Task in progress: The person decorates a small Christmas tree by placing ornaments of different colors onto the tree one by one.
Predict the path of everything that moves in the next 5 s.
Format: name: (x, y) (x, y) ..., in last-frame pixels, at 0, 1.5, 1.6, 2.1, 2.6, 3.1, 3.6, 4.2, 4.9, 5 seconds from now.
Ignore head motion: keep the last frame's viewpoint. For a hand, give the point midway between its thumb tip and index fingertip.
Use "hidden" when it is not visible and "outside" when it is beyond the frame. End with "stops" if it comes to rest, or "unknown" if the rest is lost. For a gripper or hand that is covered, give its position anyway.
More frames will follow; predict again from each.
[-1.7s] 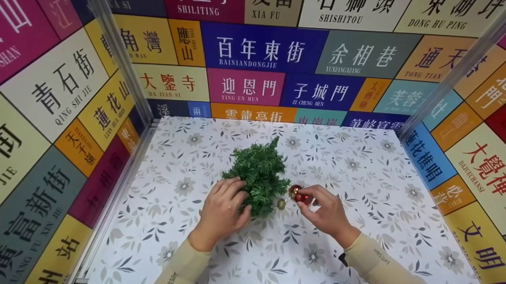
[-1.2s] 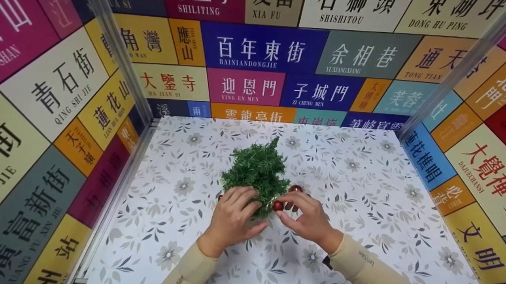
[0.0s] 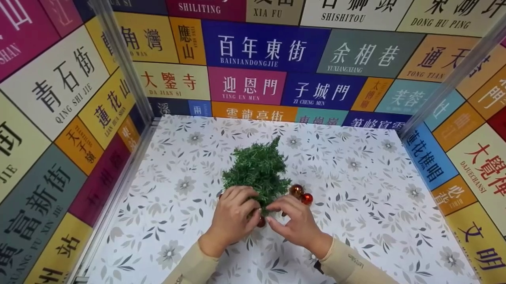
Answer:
dark red matte ball ornament: (261, 222) (264, 212) (261, 211) (260, 213) (258, 216) (261, 214) (261, 211) (258, 214) stops
left hand: (264, 203) (259, 191) (257, 190) stops
right hand: (272, 209) (273, 194) (272, 194) (272, 200) (270, 202) (272, 199) (273, 193) (274, 203) (284, 201) (290, 200)

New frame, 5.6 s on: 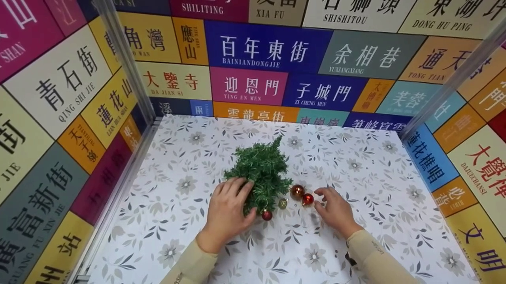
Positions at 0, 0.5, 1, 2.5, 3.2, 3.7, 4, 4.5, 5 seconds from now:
left hand: (259, 190) (259, 190) (259, 190) (250, 189) (248, 187) (245, 186) stops

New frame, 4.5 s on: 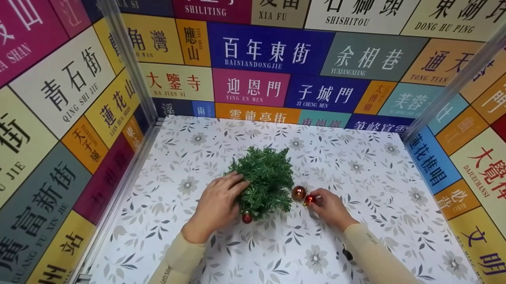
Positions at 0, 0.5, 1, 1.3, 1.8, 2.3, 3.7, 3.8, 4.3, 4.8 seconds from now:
shiny red ball ornament: (310, 200) (310, 200) (312, 202) (311, 205) (301, 210) (293, 214) (278, 215) stops
left hand: (245, 185) (245, 186) (245, 187) (245, 187) (248, 188) (262, 195) (274, 211) (274, 211) stops
right hand: (314, 197) (314, 197) (317, 199) (316, 202) (306, 206) (298, 209) (286, 211) stops

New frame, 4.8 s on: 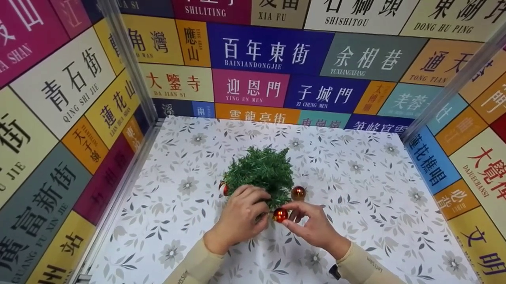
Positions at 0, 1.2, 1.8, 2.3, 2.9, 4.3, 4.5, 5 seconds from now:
shiny red ball ornament: (280, 215) hidden (287, 227) (298, 208) (302, 205) (288, 209) stops
left hand: (271, 208) (279, 209) (283, 209) (283, 194) (282, 189) (259, 185) stops
right hand: (288, 211) (283, 212) (287, 213) (296, 200) (295, 195) (297, 204) (302, 205) (317, 201)

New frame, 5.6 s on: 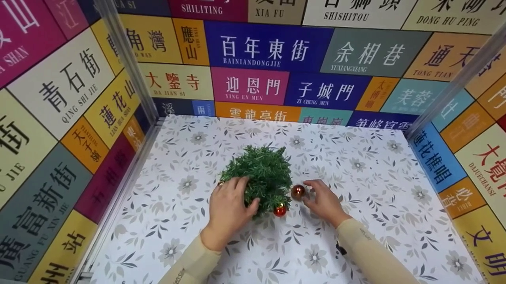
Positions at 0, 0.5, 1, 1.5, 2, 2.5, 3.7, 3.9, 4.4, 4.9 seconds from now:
left hand: (258, 183) (257, 183) (254, 181) (253, 179) (250, 177) (248, 174) stops

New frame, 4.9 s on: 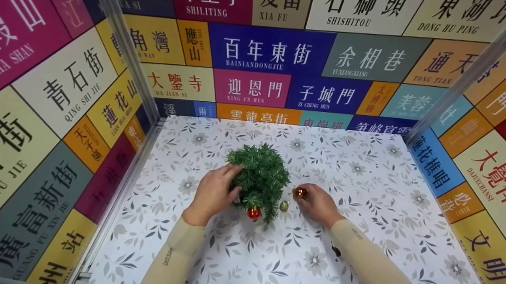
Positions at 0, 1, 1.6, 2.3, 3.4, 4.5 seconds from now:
shiny bronze ball ornament: (300, 193) (301, 192) (303, 194) (298, 203) (289, 209) (280, 214)
left hand: (247, 173) (245, 175) (249, 181) (269, 191) (280, 197) (281, 199)
right hand: (304, 190) (305, 189) (308, 192) (303, 200) (297, 207) (286, 206)

